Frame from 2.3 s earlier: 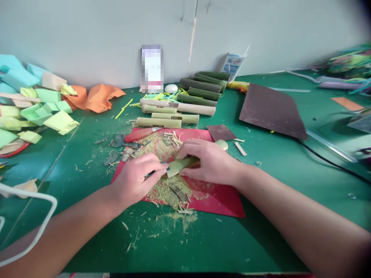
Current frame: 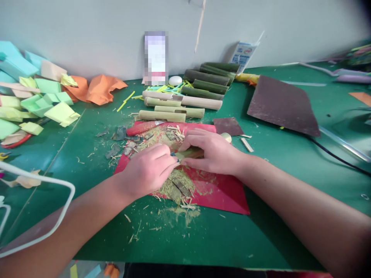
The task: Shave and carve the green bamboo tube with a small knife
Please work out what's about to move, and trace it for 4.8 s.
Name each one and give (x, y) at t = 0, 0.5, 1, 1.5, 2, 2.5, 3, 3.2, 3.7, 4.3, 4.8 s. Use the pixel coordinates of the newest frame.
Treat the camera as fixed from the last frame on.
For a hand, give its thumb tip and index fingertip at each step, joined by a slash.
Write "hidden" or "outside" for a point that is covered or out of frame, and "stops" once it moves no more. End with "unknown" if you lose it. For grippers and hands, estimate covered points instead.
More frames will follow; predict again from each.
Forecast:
small dark knife blade: (173, 156) (169, 158) (167, 161) (173, 156) (173, 156) (163, 160) (161, 157) (154, 143) (154, 161) (160, 162) (156, 168)
left hand: (173, 164)/(172, 168) (170, 164)/(168, 171) (171, 166)/(168, 172) (172, 164)/(169, 170) (172, 164)/(169, 171) (171, 163)/(170, 167) (171, 156)/(172, 158) (158, 141)/(161, 153) (167, 161)/(168, 163) (172, 162)/(171, 164) (173, 164)/(172, 164)

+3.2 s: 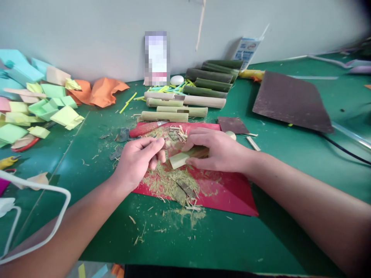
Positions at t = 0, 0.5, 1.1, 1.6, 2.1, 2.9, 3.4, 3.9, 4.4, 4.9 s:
small dark knife blade: (158, 144) (158, 163) (164, 163) (160, 169) (164, 172) (172, 164) (162, 166) (160, 171) (171, 163) (159, 169)
left hand: (162, 142)/(165, 154) (171, 162)/(172, 164) (176, 163)/(175, 165) (177, 165)/(177, 165) (179, 165)/(178, 168) (179, 165)/(177, 167) (177, 161)/(176, 165) (177, 163)/(177, 166) (178, 165)/(176, 168) (174, 164)/(175, 165)

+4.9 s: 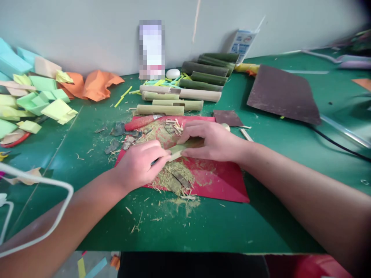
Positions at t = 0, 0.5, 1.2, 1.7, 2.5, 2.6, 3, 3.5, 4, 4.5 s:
small dark knife blade: (157, 161) (158, 163) (153, 153) (157, 143) (153, 135) (152, 134) (149, 143) (159, 148) stops
left hand: (171, 155)/(172, 156) (172, 155)/(173, 156) (166, 150)/(167, 152) (165, 140)/(166, 151) (158, 135)/(161, 142) (157, 135)/(159, 143) (160, 142)/(167, 140) (167, 150)/(171, 141) (171, 151)/(170, 148) (171, 152)/(168, 143)

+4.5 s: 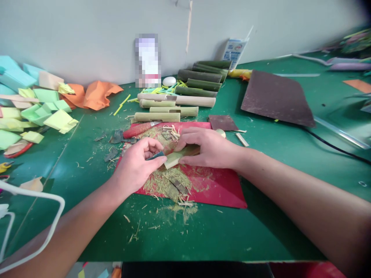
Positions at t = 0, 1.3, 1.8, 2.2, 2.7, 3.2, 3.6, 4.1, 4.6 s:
small dark knife blade: (155, 156) (158, 156) (161, 154) (157, 155) (162, 154) (166, 151) (166, 152) (163, 156) (160, 160)
left hand: (166, 158)/(163, 150) (161, 162)/(170, 161) (162, 163)/(170, 162) (162, 161)/(169, 161) (163, 162)/(170, 163) (165, 162)/(171, 164) (165, 163)/(172, 163) (164, 165)/(172, 165) (163, 167)/(172, 164)

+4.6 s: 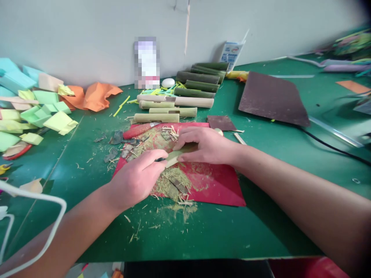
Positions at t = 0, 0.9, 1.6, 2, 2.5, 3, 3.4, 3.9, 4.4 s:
small dark knife blade: (160, 160) (164, 158) (160, 160) (158, 160) (163, 161) (167, 154) (168, 152) (150, 137) (137, 133)
left hand: (163, 166)/(172, 163) (165, 167)/(173, 162) (164, 166)/(172, 164) (162, 167)/(171, 163) (164, 169)/(173, 163) (166, 167)/(173, 164) (169, 162)/(176, 161) (151, 140)/(155, 135) (138, 132)/(139, 135)
right hand: (180, 159)/(176, 152) (179, 159)/(176, 153) (179, 159)/(176, 152) (179, 159)/(176, 152) (179, 159)/(176, 151) (180, 158)/(176, 151) (182, 159)/(176, 151) (203, 149)/(195, 139) (197, 146)/(195, 139)

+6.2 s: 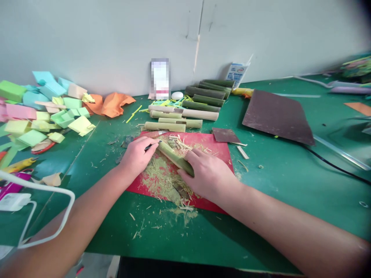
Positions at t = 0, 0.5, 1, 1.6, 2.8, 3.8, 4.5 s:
small dark knife blade: (150, 147) (153, 148) (150, 144) (163, 155) (167, 155) (154, 148) (171, 157)
left hand: (159, 146)/(163, 143) (161, 148)/(165, 145) (159, 146)/(163, 145) (169, 155)/(172, 153) (166, 155)/(170, 151) (164, 154)/(168, 150) (168, 158)/(173, 152)

